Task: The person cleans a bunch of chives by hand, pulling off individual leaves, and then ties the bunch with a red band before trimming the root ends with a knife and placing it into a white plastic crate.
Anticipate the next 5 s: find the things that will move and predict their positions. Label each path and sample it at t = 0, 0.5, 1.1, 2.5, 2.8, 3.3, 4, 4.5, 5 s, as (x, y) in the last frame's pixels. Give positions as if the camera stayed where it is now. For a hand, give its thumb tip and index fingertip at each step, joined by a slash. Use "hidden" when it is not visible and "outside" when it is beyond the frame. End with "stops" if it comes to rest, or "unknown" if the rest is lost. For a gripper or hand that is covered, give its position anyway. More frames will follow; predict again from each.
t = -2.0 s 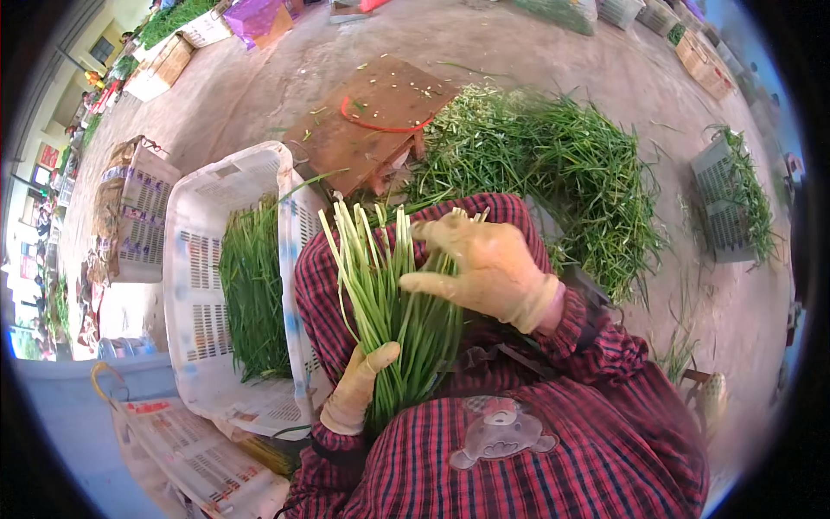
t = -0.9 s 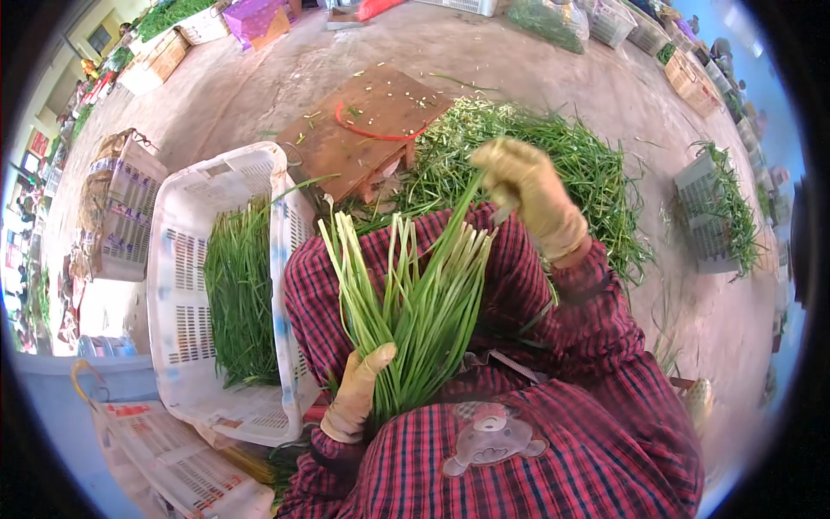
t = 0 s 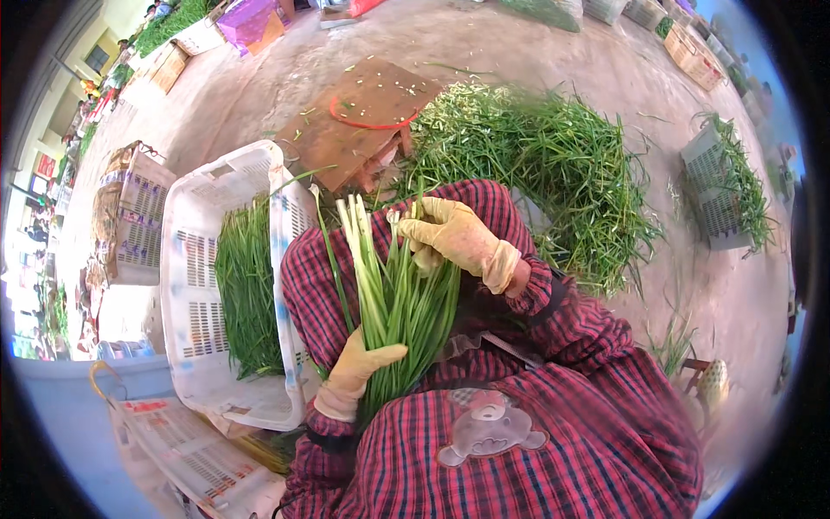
bunch of green chives: (399, 309) (398, 306) (398, 311) (386, 302) (390, 306) (386, 302) (368, 296) (362, 306) (363, 306)
left hand: (402, 348)/(399, 312) (381, 347)/(392, 318) (374, 354)/(385, 326) (358, 349)/(378, 319) (373, 354)/(374, 318) (375, 348)/(379, 312) (348, 330)/(375, 305) (349, 342)/(379, 320) (349, 343)/(380, 322)
right hand: (399, 223)/(405, 233) (460, 105)/(458, 101) (371, 241)/(371, 226) (415, 237)/(418, 176) (422, 189)/(420, 183) (412, 119)/(404, 134) (397, 269)/(399, 228) (397, 237)/(419, 192) (382, 263)/(386, 254)

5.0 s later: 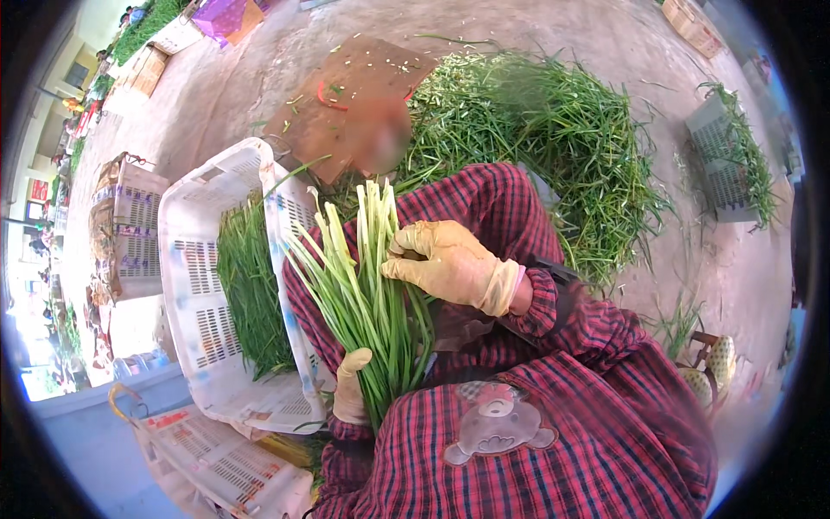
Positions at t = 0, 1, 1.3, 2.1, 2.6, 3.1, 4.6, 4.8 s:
bunch of green chives: (373, 314) (352, 298) (375, 294) (377, 298) (388, 298) (397, 299) (384, 295) (376, 298)
left hand: (363, 354)/(393, 325) (375, 341)/(359, 304) (391, 355)/(333, 291) (375, 347)/(382, 310) (400, 360)/(400, 314) (406, 357)/(402, 319) (387, 341)/(397, 308) (380, 339)/(386, 303)
right hand: (390, 270)/(393, 258) (370, 298)/(360, 226) (378, 280)/(355, 239) (393, 266)/(379, 225) (428, 211)/(425, 151) (456, 132)/(460, 127) (417, 264)/(418, 247) (408, 306)/(414, 262)

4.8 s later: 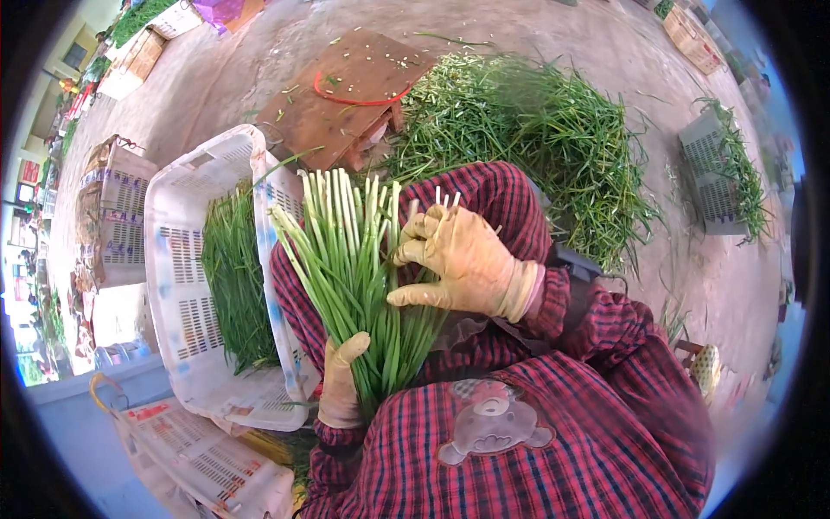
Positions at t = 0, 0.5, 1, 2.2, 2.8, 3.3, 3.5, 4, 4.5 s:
bunch of green chives: (366, 292) (360, 293) (360, 294) (357, 305) (367, 303) (375, 302) (384, 297) (395, 312) (392, 309)
left hand: (368, 335)/(374, 298) (359, 336)/(368, 303) (360, 338)/(369, 305) (336, 338)/(366, 312) (357, 358)/(378, 316) (359, 367)/(377, 328) (370, 361)/(383, 326) (358, 366)/(335, 291) (377, 283)/(399, 260)
right hand: (399, 302)/(406, 257) (389, 289)/(396, 267) (375, 313)/(378, 295) (464, 287)/(452, 293) (426, 297)/(402, 258) (382, 258)/(347, 231) (381, 240)/(352, 215) (390, 267)/(344, 227) (393, 260)/(381, 177)

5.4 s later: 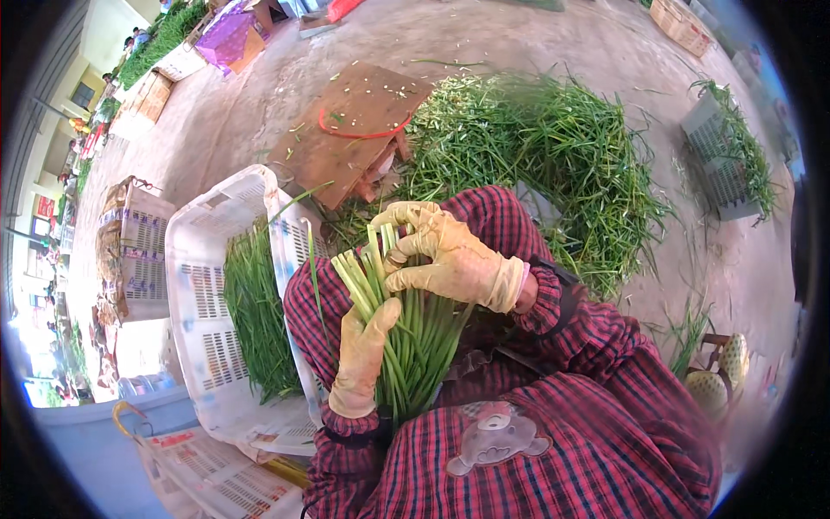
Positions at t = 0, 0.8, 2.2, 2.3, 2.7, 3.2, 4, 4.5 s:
bunch of green chives: (412, 331) (408, 326) (415, 324) (412, 322) (416, 329) (396, 329) stops
left hand: (393, 302)/(395, 276) (391, 301)/(392, 282) (399, 303)/(396, 280) (397, 302)/(395, 278) (401, 306)/(390, 284) (369, 309)/(368, 278) (360, 320)/(369, 281) (367, 318)/(373, 283)
right hand: (391, 286)/(394, 268) (467, 120)/(438, 107) (517, 58)/(523, 54) (501, 87)/(508, 75) (402, 261)/(406, 246) (499, 201)/(493, 237) (502, 208)/(498, 207) (453, 323)/(452, 294)

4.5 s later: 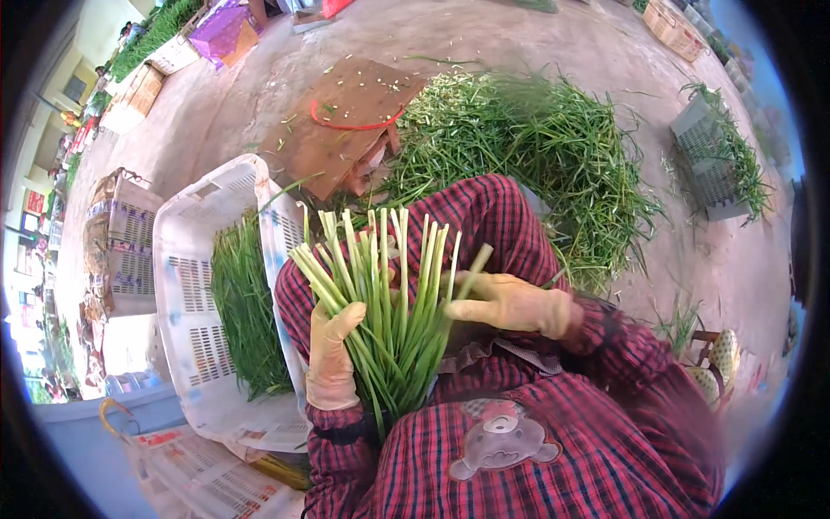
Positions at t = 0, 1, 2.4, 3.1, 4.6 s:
bunch of green chives: (389, 322) (182, 256) (318, 16) (248, 57) (222, 192)
left hand: (361, 304)/(366, 270) (44, 170)/(69, 161) (333, 49)/(311, 18) (297, 47)/(289, 43) (224, 199)/(239, 148)
right hand: (448, 311)/(445, 284) (350, 294)/(336, 254) (304, 52)/(308, 10) (325, 93)/(329, 65) (311, 193)/(311, 166)

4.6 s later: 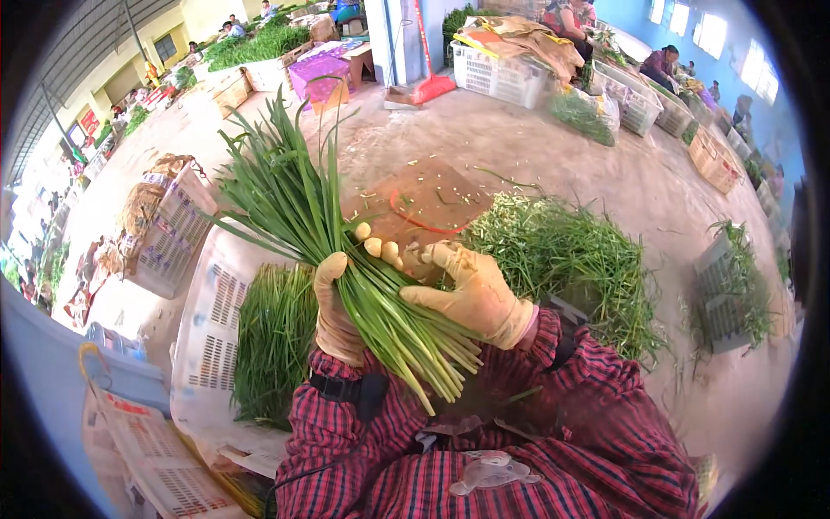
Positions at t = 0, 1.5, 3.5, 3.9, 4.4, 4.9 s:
bunch of green chives: (340, 253) (371, 300) (376, 328) (353, 325) (353, 327) (322, 311)
left hand: (340, 260)/(363, 225) (353, 293)/(393, 263) (340, 303)/(374, 270) (315, 305)/(349, 265) (309, 306)/(339, 265) (293, 283)/(324, 257)
right hand: (413, 283)/(416, 262) (476, 305)/(469, 293) (466, 354)/(467, 345) (514, 332)/(511, 332) (446, 352)/(447, 343) (570, 295)/(574, 259)

